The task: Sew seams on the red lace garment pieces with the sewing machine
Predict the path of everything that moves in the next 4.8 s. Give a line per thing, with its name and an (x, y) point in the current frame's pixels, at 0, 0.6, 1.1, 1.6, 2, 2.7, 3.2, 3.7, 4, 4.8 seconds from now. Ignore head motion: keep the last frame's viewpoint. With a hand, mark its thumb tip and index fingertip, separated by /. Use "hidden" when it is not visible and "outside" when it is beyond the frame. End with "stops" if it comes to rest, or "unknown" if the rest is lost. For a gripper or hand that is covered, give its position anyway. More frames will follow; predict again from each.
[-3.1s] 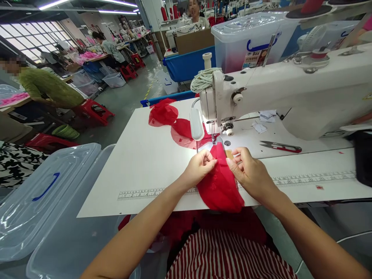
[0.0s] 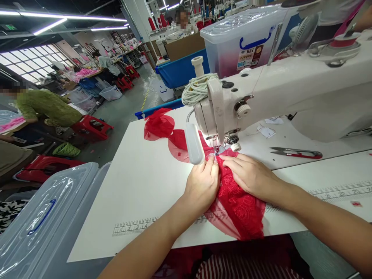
red lace garment piece: (235, 200) (236, 198) (235, 198) (235, 196) (236, 196) (238, 194) (239, 190) (237, 184) (238, 185) (237, 188)
left hand: (214, 171)/(216, 164) (213, 169)/(214, 164) (214, 168)/(215, 159) (216, 168)/(214, 158) (221, 176)/(221, 175) (230, 192)/(221, 167) (232, 193)/(221, 164) (229, 183)/(219, 159) (233, 190)/(222, 171) (226, 179)/(222, 169)
right hand: (237, 171)/(222, 169) (235, 168)/(222, 165) (236, 166)/(220, 162) (230, 165)/(221, 161) (232, 169)/(222, 163) (239, 170)/(227, 168) (239, 165)/(225, 164) (238, 159)/(224, 160) (234, 162)/(223, 161) (237, 167)/(221, 168)

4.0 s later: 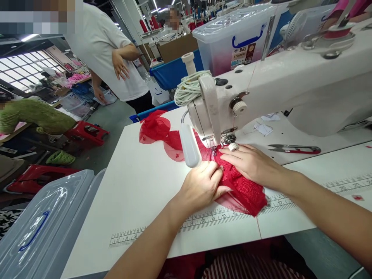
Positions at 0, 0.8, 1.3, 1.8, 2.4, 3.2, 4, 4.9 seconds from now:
red lace garment piece: (238, 186) (237, 189) (235, 188) (231, 190) (228, 185) (236, 187) (236, 186) (232, 181)
left hand: (234, 192)/(221, 172) (226, 181)/(222, 170) (232, 188)/(222, 174) (213, 171)/(211, 177) (212, 173)/(216, 166) (232, 196)/(219, 166) (231, 194)/(220, 166) (229, 188)/(217, 162)
right hand: (233, 162)/(222, 161) (236, 167)/(220, 168) (227, 174)/(218, 174) (233, 170)/(227, 178) (235, 170)/(225, 176) (236, 170)/(231, 176) (238, 169)/(231, 176) (236, 165)/(228, 171)

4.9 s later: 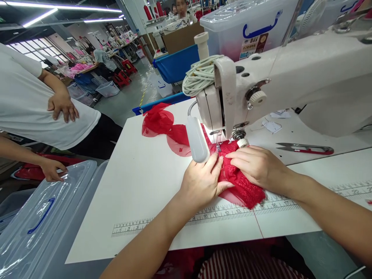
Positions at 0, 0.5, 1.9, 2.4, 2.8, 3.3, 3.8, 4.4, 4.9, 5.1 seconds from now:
red lace garment piece: (237, 178) (237, 178) (215, 174) (215, 174) (219, 176) (225, 179) (230, 179) (232, 175) (233, 172) (231, 172)
red lace and mesh piece: (179, 139) (179, 139) (191, 135) (186, 137) (187, 135) (177, 132) stops
left hand: (234, 185)/(222, 158) (234, 187)/(223, 160) (175, 127)/(164, 119) (165, 133)/(168, 123) (168, 131)/(168, 126) (183, 155)/(189, 150) (232, 208)/(219, 192) (213, 189)/(225, 183) (226, 177)/(224, 180) (228, 180)/(230, 180)

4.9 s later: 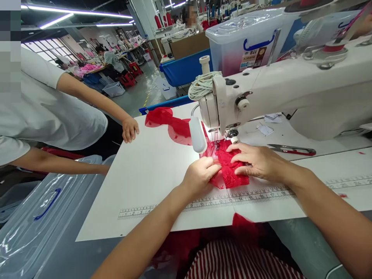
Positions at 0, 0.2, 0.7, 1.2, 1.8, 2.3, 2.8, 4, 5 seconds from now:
red lace garment piece: (227, 166) (225, 165) (230, 165) (227, 164) (227, 147) (230, 144) (230, 148) (227, 166) (228, 166)
red triangular fabric piece: (246, 229) (246, 229) (246, 229) (246, 229) (243, 216) (250, 214) (251, 216) (243, 217) (243, 217)
left hand: (221, 169)/(219, 173) (222, 171)/(224, 173) (222, 172)/(226, 166) (207, 164)/(217, 160) (217, 146)/(213, 155) (216, 156)/(211, 157) (215, 152)/(212, 158) (212, 166)/(220, 158) (231, 187)/(221, 158)
right hand: (232, 169)/(234, 168) (238, 182)/(231, 169) (236, 155)/(234, 163) (233, 157)/(229, 162) (240, 144)/(236, 143) (245, 138)/(241, 139) (245, 143)/(239, 143) (234, 155)/(231, 163) (232, 158)/(228, 162)

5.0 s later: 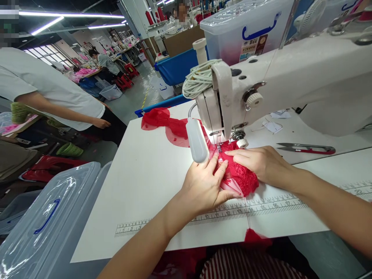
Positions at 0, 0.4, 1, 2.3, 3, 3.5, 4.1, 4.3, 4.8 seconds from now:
red lace garment piece: (234, 171) (235, 171) (236, 171) (236, 171) (235, 168) (236, 164) (231, 156) (231, 161) (230, 160)
red triangular fabric piece: (256, 239) (256, 239) (256, 239) (256, 239) (256, 239) (256, 239) (256, 227) (258, 233) (256, 233)
left hand: (241, 197)/(225, 162) (236, 191)/(223, 160) (241, 199)/(226, 162) (245, 201)/(225, 163) (243, 197)/(224, 161) (224, 172)/(223, 176) (222, 168)/(225, 161) (220, 161)/(216, 170) (224, 166)/(220, 177)
right hand: (238, 162)/(234, 166) (238, 164)/(230, 163) (241, 161)/(245, 169) (242, 159)/(240, 166) (241, 157)/(240, 164) (238, 168)/(230, 157) (236, 154)/(240, 160) (239, 158)/(236, 161) (239, 166)/(231, 165)

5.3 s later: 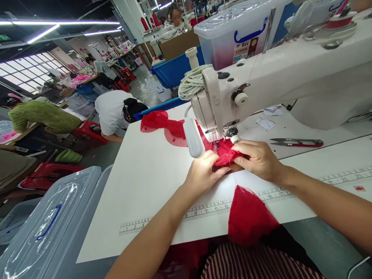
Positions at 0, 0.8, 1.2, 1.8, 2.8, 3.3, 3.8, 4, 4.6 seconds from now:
red lace garment piece: (224, 153) (230, 161) (230, 160) (229, 161) (229, 159) stops
left hand: (230, 167)/(218, 169) (220, 165)/(222, 168) (235, 189)/(225, 164) (236, 192)/(225, 163) (229, 181)/(221, 159) (234, 188)/(220, 158) (236, 192)/(222, 159) (236, 191)/(222, 159) (234, 185)/(219, 156)
right hand: (233, 153)/(234, 160) (236, 158)/(234, 165) (238, 159)/(233, 166) (240, 159)/(229, 160) (241, 158)/(230, 160) (245, 156)/(231, 161) (246, 156)/(240, 164) (243, 154)/(239, 162) (245, 156)/(236, 161)

